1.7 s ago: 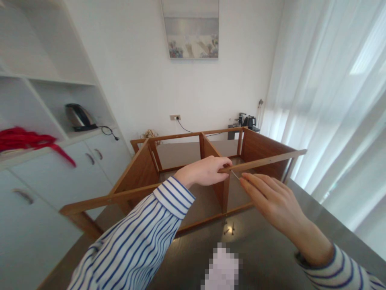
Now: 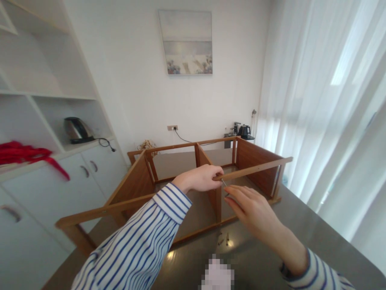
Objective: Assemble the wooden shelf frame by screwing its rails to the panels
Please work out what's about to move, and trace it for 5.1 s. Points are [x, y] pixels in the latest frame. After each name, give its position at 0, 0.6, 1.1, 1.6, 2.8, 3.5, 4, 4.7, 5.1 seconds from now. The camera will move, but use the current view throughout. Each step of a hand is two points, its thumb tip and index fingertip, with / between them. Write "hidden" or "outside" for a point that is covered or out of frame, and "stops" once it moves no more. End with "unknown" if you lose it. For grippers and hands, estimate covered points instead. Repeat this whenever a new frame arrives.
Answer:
right hand: [230, 200]/[224, 192] [229, 197]/[225, 192] [231, 191]/[227, 191] [235, 186]/[234, 180] [232, 194]/[228, 191] [229, 200]/[226, 191] [229, 196]/[229, 195] [234, 190]/[231, 189] [238, 197]/[230, 189]

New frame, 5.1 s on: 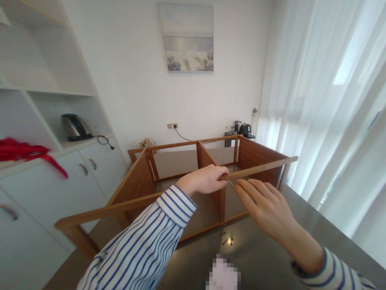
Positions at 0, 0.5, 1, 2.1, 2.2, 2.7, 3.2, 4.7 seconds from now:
right hand: [245, 198]/[236, 189] [241, 195]/[235, 192] [238, 195]/[236, 192] [235, 192]/[244, 198] [236, 191]/[243, 196] [237, 194]/[231, 184] [235, 190]/[230, 184] [237, 192]/[233, 189]

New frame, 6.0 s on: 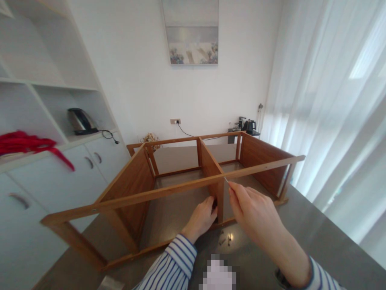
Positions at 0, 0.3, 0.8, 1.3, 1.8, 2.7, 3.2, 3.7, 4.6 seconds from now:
right hand: [233, 193]/[229, 188] [231, 193]/[228, 188] [232, 191]/[229, 190] [231, 192]/[224, 179] [232, 192]/[227, 186] [231, 191]/[222, 188] [231, 189]/[224, 185] [230, 189]/[223, 187] [260, 231]/[254, 228]

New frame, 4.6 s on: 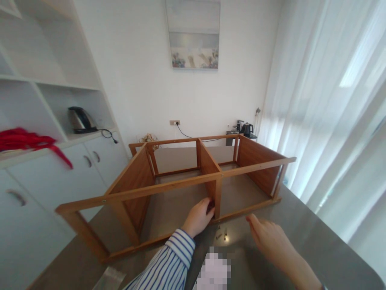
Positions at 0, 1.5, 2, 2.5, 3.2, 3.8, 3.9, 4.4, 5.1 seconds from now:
wooden shelf frame: [206, 175] [207, 176] [202, 175] [196, 176] [194, 174] [191, 176] [190, 175] [191, 176] [200, 174]
left hand: [213, 210]/[214, 207] [140, 236]/[133, 240] [131, 216]/[126, 220] [128, 208]/[123, 213] [193, 199]/[189, 197] [191, 207]/[188, 206] [191, 207]/[188, 206] [191, 207]/[189, 211] [279, 181]/[272, 165]

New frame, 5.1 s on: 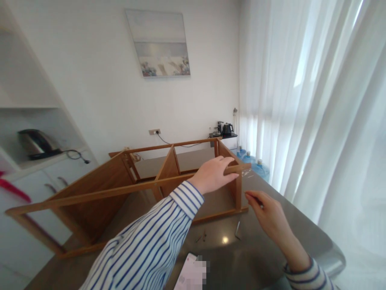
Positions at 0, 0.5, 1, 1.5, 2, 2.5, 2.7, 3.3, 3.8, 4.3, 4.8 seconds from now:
wooden shelf frame: [167, 182] [173, 178] [175, 178] [176, 178] [180, 177] [181, 181] [180, 183] [182, 183] [181, 184] [180, 182] [178, 181]
small dark screw: [245, 193] [252, 182] [252, 180] [249, 173] [245, 169] [248, 173] [248, 176] [255, 176] [248, 172] [245, 169] [243, 168]
left hand: [238, 175]/[234, 161] [244, 172]/[245, 166] [243, 172]/[244, 164] [244, 172]/[245, 166] [246, 171]/[249, 167] [245, 177]/[244, 163] [245, 175]/[239, 159] [246, 174]/[237, 158] [246, 174]/[239, 159] stops
right hand: [249, 198]/[244, 195] [256, 186]/[251, 184] [255, 183]/[251, 181] [253, 179]/[248, 176] [249, 173]/[245, 170] [250, 176]/[246, 174] [251, 180]/[247, 178] [258, 180]/[253, 177] [251, 177]/[246, 173] [248, 173]/[243, 169] [247, 171]/[242, 169]

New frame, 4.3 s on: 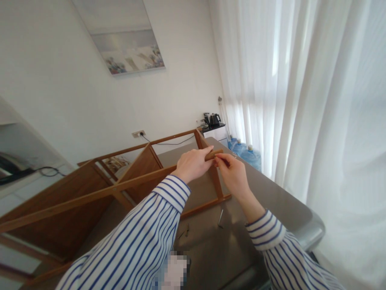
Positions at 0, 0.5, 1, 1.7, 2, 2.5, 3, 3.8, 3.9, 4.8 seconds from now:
wooden shelf frame: [141, 182] [139, 182] [138, 181] [135, 181] [132, 183] stops
metal hex key: [221, 218] [221, 218] [221, 218] [221, 218] [223, 212] [227, 203] [227, 172] [217, 160] stops
right hand: [219, 159]/[214, 157] [217, 158]/[213, 156] [217, 158]/[214, 156] [222, 207]/[228, 212] [221, 218]/[223, 218] [233, 209]/[234, 212] [230, 177]/[232, 178] [220, 164]/[223, 168] stops

